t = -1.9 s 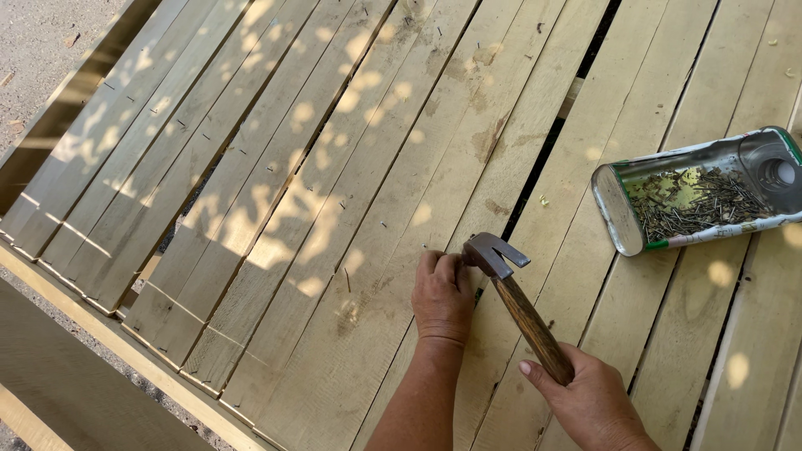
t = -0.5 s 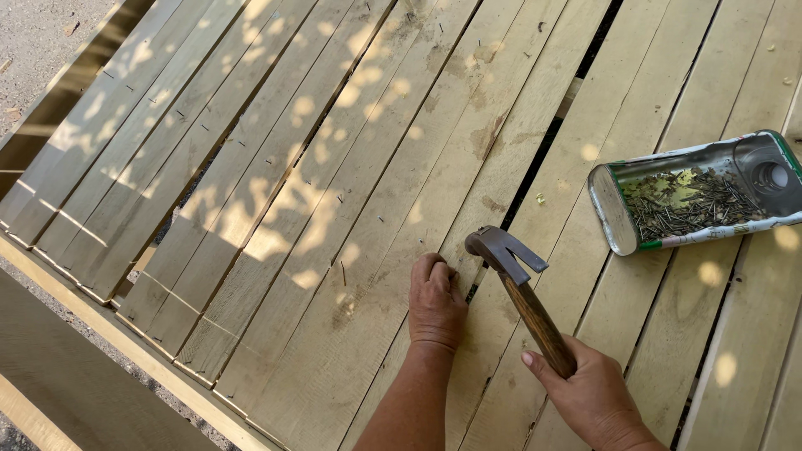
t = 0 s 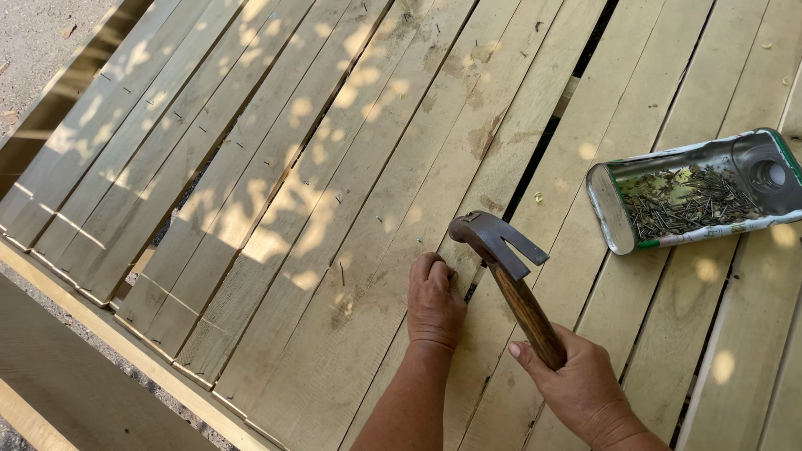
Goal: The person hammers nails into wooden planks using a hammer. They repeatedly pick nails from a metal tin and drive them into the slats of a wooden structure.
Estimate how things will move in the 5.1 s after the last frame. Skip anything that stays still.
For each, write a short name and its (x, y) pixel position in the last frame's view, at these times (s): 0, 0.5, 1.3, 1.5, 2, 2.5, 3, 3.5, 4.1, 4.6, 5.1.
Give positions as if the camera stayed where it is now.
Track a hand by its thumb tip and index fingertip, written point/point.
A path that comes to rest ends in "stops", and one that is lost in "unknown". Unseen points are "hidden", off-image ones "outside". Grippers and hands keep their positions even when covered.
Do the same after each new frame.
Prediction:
claw hammer with wooden handle: (509, 283) (516, 302) (512, 300) (499, 286) (468, 265) (573, 290) (587, 320) (557, 262) (543, 295) (612, 337) (617, 323)
left hand: (450, 276)/(448, 276) (450, 275)/(449, 273) (449, 276)/(448, 273) (451, 275)/(449, 273) (451, 276)/(449, 272) (550, 216)/(548, 215) (670, 213)/(662, 209) (695, 227)/(676, 215) (698, 247)/(704, 236) (662, 229)/(676, 219) (663, 237)/(665, 229)
right hand: (511, 349)/(533, 362) (514, 354)/(533, 367) (515, 354)/(534, 362) (510, 347)/(529, 350) (486, 328)/(508, 335) (567, 343)/(587, 364) (564, 344)/(582, 365) (575, 360)/(584, 373) (575, 390)/(592, 395) (606, 374)/(617, 380) (611, 357)/(627, 355)

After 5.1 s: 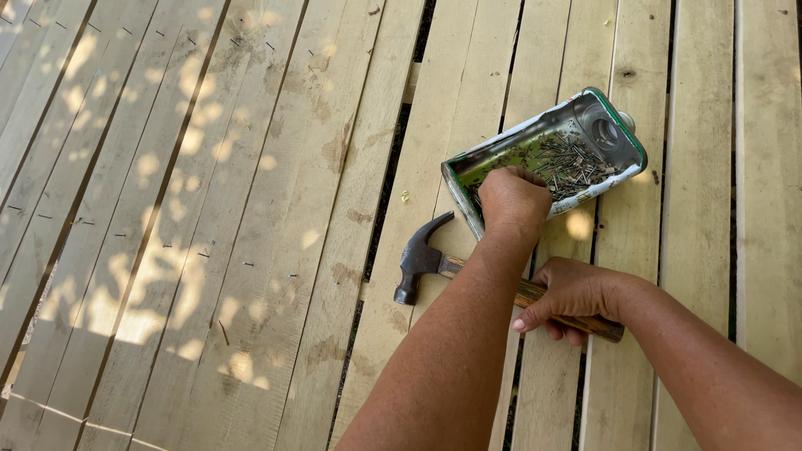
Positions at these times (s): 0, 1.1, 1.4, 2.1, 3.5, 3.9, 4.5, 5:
claw hammer with wooden handle: (521, 292) (494, 277) (496, 276) (497, 275) (494, 300) (476, 299) (459, 312) (457, 322)
small metal nail: hidden (346, 324) (358, 301) (374, 291) (384, 293) (390, 294) (392, 290) hidden
left hand: (543, 196)/(544, 188) (346, 313)/(347, 310) (364, 301)/(370, 295) (379, 290)/(379, 289) (385, 298)/(384, 293) (391, 296)/(391, 296) stops
right hand: (519, 329)/(538, 320) (523, 322)/(542, 316) (523, 320)/(542, 314) (520, 319)/(542, 314) (504, 331)/(530, 354) (496, 361)/(511, 343) (469, 372)/(493, 361) (464, 383)/(488, 367)

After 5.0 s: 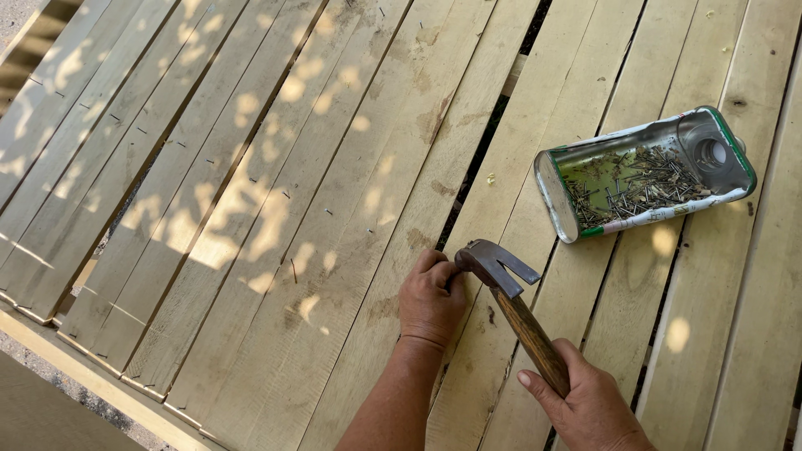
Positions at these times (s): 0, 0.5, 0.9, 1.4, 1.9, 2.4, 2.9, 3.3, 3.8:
claw hammer with wooden handle: (518, 313) (523, 311) (529, 314) (509, 306) (507, 310) (516, 295) (512, 315) (531, 300) (568, 305)
left hand: (460, 272)/(459, 274) (447, 295)/(448, 294) (447, 294)/(447, 293) (446, 293)/(445, 292) (447, 292)/(445, 293) (444, 292)/(443, 291) (445, 293)/(445, 291) (442, 295)/(442, 291) (569, 208)/(573, 204)
right hand: (518, 372)/(541, 363) (519, 364)/(538, 350) (518, 365)/(540, 352) (517, 360)/(539, 354) (515, 367)/(539, 367) (514, 355)/(542, 359) (505, 364)/(528, 359) (529, 356)/(550, 359) (576, 352)/(595, 349)

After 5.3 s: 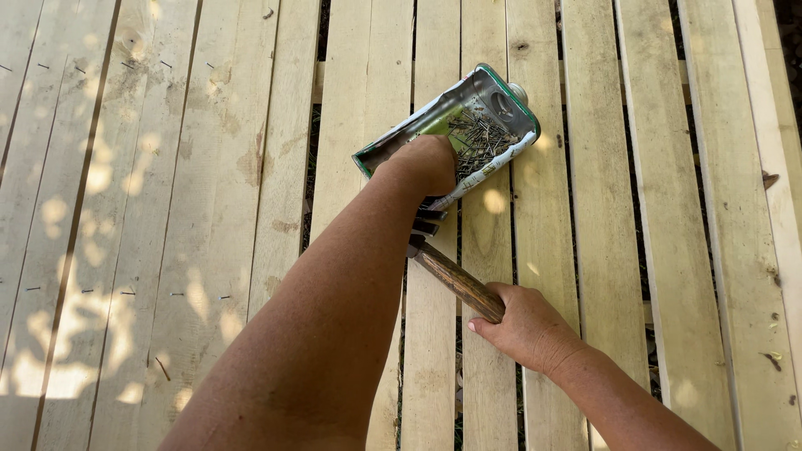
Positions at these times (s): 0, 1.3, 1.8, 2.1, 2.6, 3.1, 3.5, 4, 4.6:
claw hammer with wooden handle: (449, 272) (459, 268) (460, 265) (459, 264) (457, 260) (459, 259) (458, 259) (447, 279) (457, 307)
left hand: (438, 172)/(444, 164) (423, 174)/(432, 166) (431, 177)/(439, 166) (427, 165)/(437, 150) (328, 217)/(326, 214) (374, 287)/(377, 284) (373, 292)/(376, 290) (377, 297)/(378, 293) (379, 297)/(380, 295)
right hand: (470, 324)/(484, 312) (474, 317)/(489, 306) (476, 316)/(490, 296) (475, 316)/(489, 294) (477, 315)/(491, 291) (477, 315)/(492, 292) (477, 316)/(493, 298) (473, 334)/(491, 321) (468, 362)/(490, 353)

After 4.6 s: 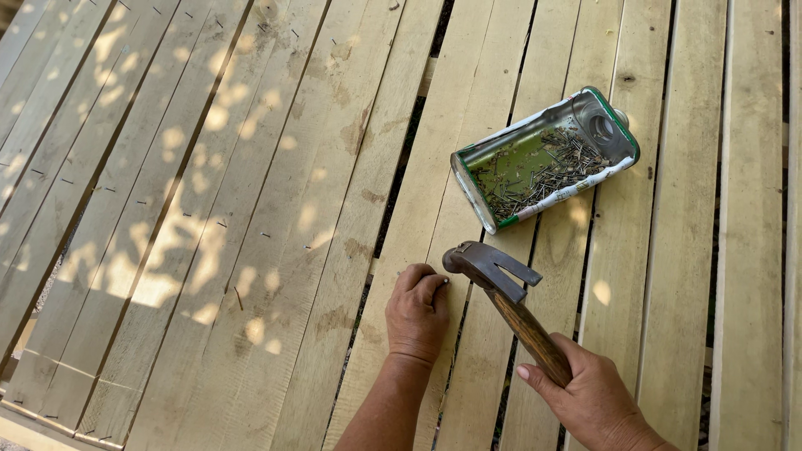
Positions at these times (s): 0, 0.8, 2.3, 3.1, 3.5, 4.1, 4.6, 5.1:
claw hammer with wooden handle: (514, 312) (515, 327) (501, 319) (499, 317) (503, 317) (527, 286) (531, 311) (513, 301)
left hand: (442, 285)/(443, 283) (436, 304)/(436, 300) (434, 305)/(438, 301) (435, 306)/(438, 300) (436, 304)/(438, 299) (447, 257)/(447, 257) (559, 196)/(553, 187) (547, 180)/(548, 177)
right hand: (517, 365)/(537, 363) (516, 370)/(534, 364) (515, 369)/(531, 361) (518, 370)/(531, 357) (519, 370)/(534, 359) (546, 343)/(561, 329) (538, 341)/(550, 339) (536, 343)/(550, 342)

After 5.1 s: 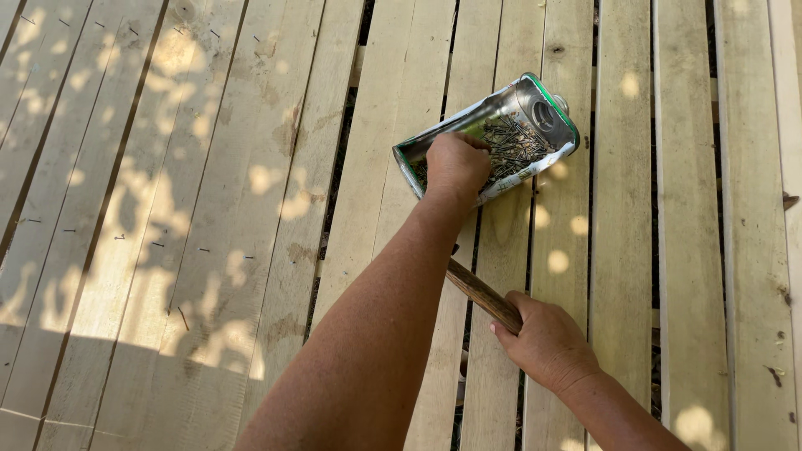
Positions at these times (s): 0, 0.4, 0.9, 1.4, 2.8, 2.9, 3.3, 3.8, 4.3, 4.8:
claw hammer with wooden handle: (469, 284) (475, 287) (478, 271) (511, 303) (526, 320) (524, 318) (520, 320) (514, 325) (511, 317) (516, 315)
small metal nail: hidden hidden hidden (418, 261) (444, 282) (444, 283) (446, 285) hidden hidden hidden
left hand: (489, 159)/(491, 156) (477, 165)/(485, 146) (434, 167)/(433, 166) (410, 255)/(417, 252) (440, 283)/(444, 279) (441, 284)/(444, 280) (441, 285)/(445, 281) (442, 283)/(444, 282) (443, 283)/(445, 281) (425, 299)/(421, 268)
right hand: (493, 324)/(508, 321) (492, 324)/(508, 321) (494, 322)/(511, 318) (524, 368)/(538, 349) (538, 378)/(556, 376) (535, 377)/(554, 374) (528, 375)/(547, 364) (516, 374)/(542, 380) (520, 371)/(542, 376) (517, 371)/(539, 368)

